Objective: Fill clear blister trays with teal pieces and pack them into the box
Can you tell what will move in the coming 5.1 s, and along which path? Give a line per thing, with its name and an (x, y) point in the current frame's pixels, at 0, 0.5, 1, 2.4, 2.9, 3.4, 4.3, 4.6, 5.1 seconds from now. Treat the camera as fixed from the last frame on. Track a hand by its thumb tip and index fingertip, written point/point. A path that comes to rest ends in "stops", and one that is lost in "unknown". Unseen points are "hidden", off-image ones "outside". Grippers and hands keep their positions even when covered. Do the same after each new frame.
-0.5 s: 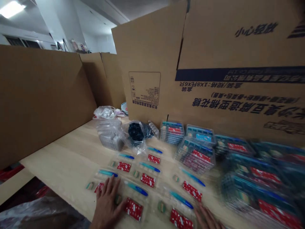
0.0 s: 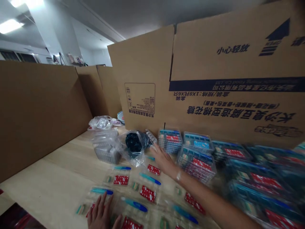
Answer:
stack of clear blister trays: (151, 137) (152, 132) outside outside outside outside outside outside outside
right hand: (158, 157)/(150, 150) (156, 131)/(152, 128) outside outside outside outside outside outside unknown

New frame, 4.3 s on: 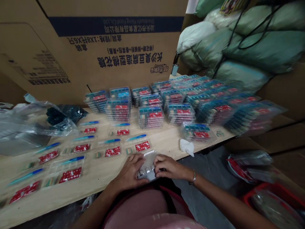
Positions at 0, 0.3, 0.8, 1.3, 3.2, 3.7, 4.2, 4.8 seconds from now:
stack of clear blister trays: (148, 166) (147, 165) (142, 168) (141, 166) (132, 168) (131, 170) (130, 172) (127, 169)
clear blister tray: hidden hidden hidden (171, 146) (166, 138) stops
left hand: (149, 183)/(147, 163) (147, 179)/(146, 160) (128, 160)/(132, 152) (136, 179)/(137, 168) (122, 184)/(126, 178) outside (7, 211)/(11, 206) (124, 178)/(120, 162)
right hand: (155, 176)/(156, 176) (155, 178)/(157, 179) (162, 168)/(159, 172) (183, 150)/(180, 150) (142, 174)/(142, 178) unknown

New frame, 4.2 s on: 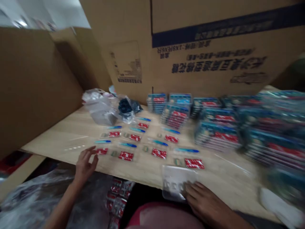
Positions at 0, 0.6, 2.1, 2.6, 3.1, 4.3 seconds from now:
clear blister tray: hidden hidden (82, 139) (76, 132) hidden hidden
left hand: (97, 156)/(99, 154) (175, 186)/(174, 168) (68, 131)/(69, 132) (69, 129)/(69, 130) (98, 144)/(98, 141) (76, 167)/(75, 170)
right hand: (190, 198)/(185, 200) (195, 190)/(194, 197) unknown

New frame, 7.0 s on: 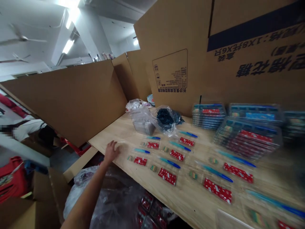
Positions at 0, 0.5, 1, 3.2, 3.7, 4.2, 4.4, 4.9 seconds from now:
clear blister tray: hidden hidden hidden (215, 203) (129, 140) (135, 136) stops
left hand: (118, 148)/(118, 144) (149, 154)/(149, 145) (172, 163)/(173, 150) (203, 223)/(211, 224) (127, 146)/(130, 142) (134, 144)/(134, 139) (169, 184)/(172, 177) outside

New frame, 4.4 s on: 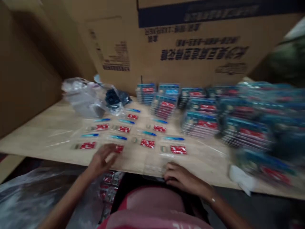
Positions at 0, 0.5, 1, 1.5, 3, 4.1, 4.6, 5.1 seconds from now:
stack of clear blister trays: (157, 165) (165, 167) (167, 166) (167, 167) (168, 173) (172, 173) (171, 170) (168, 171)
left hand: (116, 155)/(119, 149) (161, 180)/(159, 172) (161, 177)/(159, 172) (161, 178)/(159, 171) (161, 180)/(163, 178) (171, 194)/(161, 182) (168, 191)/(161, 181) (165, 190)/(163, 179)
right hand: (167, 183)/(168, 186) (171, 183)/(170, 179) (173, 178)/(173, 180) (171, 184)/(173, 181) (177, 189)/(172, 186) (176, 184)/(177, 187) (175, 182)/(178, 186) (174, 182)/(173, 185)

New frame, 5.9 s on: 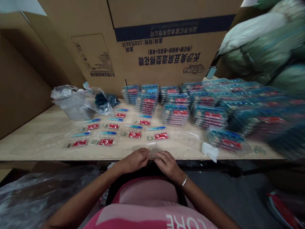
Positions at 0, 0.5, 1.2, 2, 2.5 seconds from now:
stack of clear blister trays: (151, 153) (149, 163) (152, 157) (161, 151) (162, 153)
clear blister tray: hidden (142, 152) (128, 153) (132, 151) (140, 153)
left hand: (147, 160)/(149, 161) (138, 157)/(139, 154) (122, 156)/(126, 150) (128, 162)/(130, 151) (147, 170)/(153, 157)
right hand: (157, 161)/(155, 161) (159, 165)/(158, 168) (163, 167)/(162, 171) (171, 162)/(168, 158) (167, 164)/(166, 157)

